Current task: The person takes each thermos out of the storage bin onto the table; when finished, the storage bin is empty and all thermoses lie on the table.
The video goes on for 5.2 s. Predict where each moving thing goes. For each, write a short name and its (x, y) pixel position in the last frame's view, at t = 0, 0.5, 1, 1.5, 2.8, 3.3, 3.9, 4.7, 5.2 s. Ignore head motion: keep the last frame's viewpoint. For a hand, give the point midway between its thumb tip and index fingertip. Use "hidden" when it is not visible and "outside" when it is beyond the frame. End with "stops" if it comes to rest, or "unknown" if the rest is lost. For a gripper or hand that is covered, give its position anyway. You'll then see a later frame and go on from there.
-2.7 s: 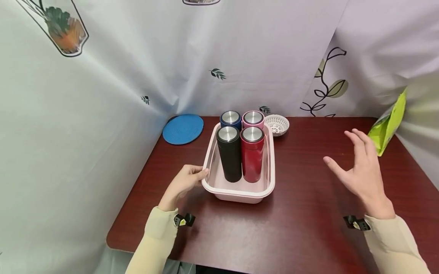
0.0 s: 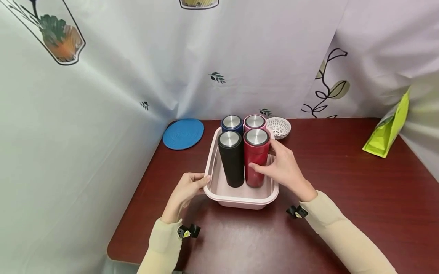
red thermos: (256, 158) (260, 155) (267, 151) (277, 148) (305, 141) (300, 144) (303, 144) (318, 141) (318, 141)
right hand: (253, 155) (259, 153) (265, 145) (277, 143) (309, 133) (305, 139) (304, 138) (309, 144) (273, 141)

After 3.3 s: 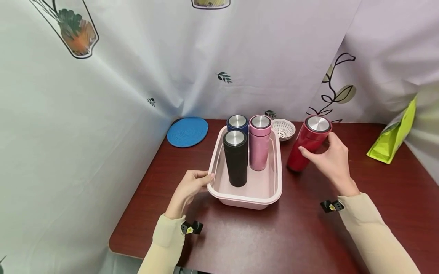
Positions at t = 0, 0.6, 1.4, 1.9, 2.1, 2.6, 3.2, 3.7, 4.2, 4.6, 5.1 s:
red thermos: (307, 145) (311, 144) (328, 140) stops
pink thermos: (259, 143) (259, 143) (259, 143) (259, 143) (259, 143) (261, 143) (261, 145) (268, 142) (270, 140) (279, 136) (293, 137)
right hand: (310, 141) (309, 140) (314, 146) (278, 142) (270, 141) (260, 138) (257, 140) (264, 140) (267, 139) (276, 139) (292, 143)

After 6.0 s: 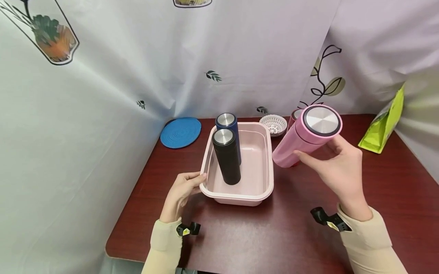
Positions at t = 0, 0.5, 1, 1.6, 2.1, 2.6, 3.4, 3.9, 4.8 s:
pink thermos: (303, 138) (305, 145) (315, 146) (323, 143) (328, 139) (331, 140) stops
right hand: (302, 143) (304, 148) (314, 145) (323, 141) (327, 137) (334, 137) (344, 133) (352, 134) (333, 133)

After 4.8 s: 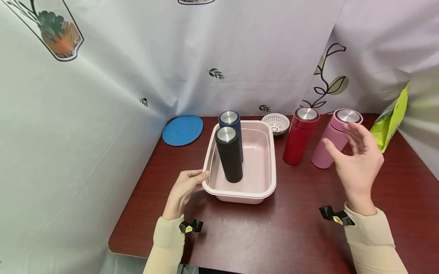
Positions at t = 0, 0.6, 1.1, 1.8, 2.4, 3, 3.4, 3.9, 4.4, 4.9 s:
right hand: (337, 132) (304, 139) (283, 147) (260, 152) (247, 152) (237, 153) (232, 152) (229, 151) stops

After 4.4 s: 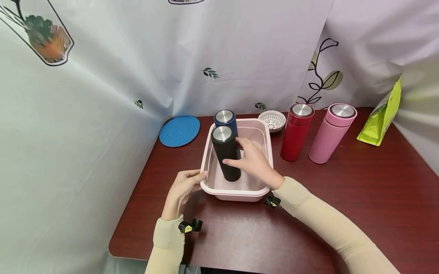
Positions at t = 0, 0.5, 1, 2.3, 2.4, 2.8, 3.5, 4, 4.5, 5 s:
black thermos: (226, 154) (227, 154) (230, 155) (241, 148) (243, 147) (249, 143) (262, 134) (279, 129) (298, 132) (313, 134)
right hand: (226, 150) (225, 152) (228, 152) (239, 145) (241, 144) (248, 144) (264, 135) (281, 134) (301, 139) (316, 142)

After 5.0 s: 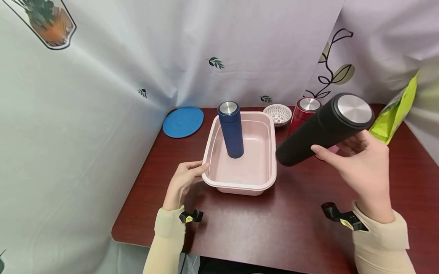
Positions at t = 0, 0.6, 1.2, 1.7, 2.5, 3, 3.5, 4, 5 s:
black thermos: (320, 130) (329, 133) (337, 137) (353, 141) (378, 137) (379, 135) stops
right hand: (322, 139) (332, 137) (340, 138) (356, 141) (384, 134) (386, 131) (388, 131) (389, 134) (378, 145)

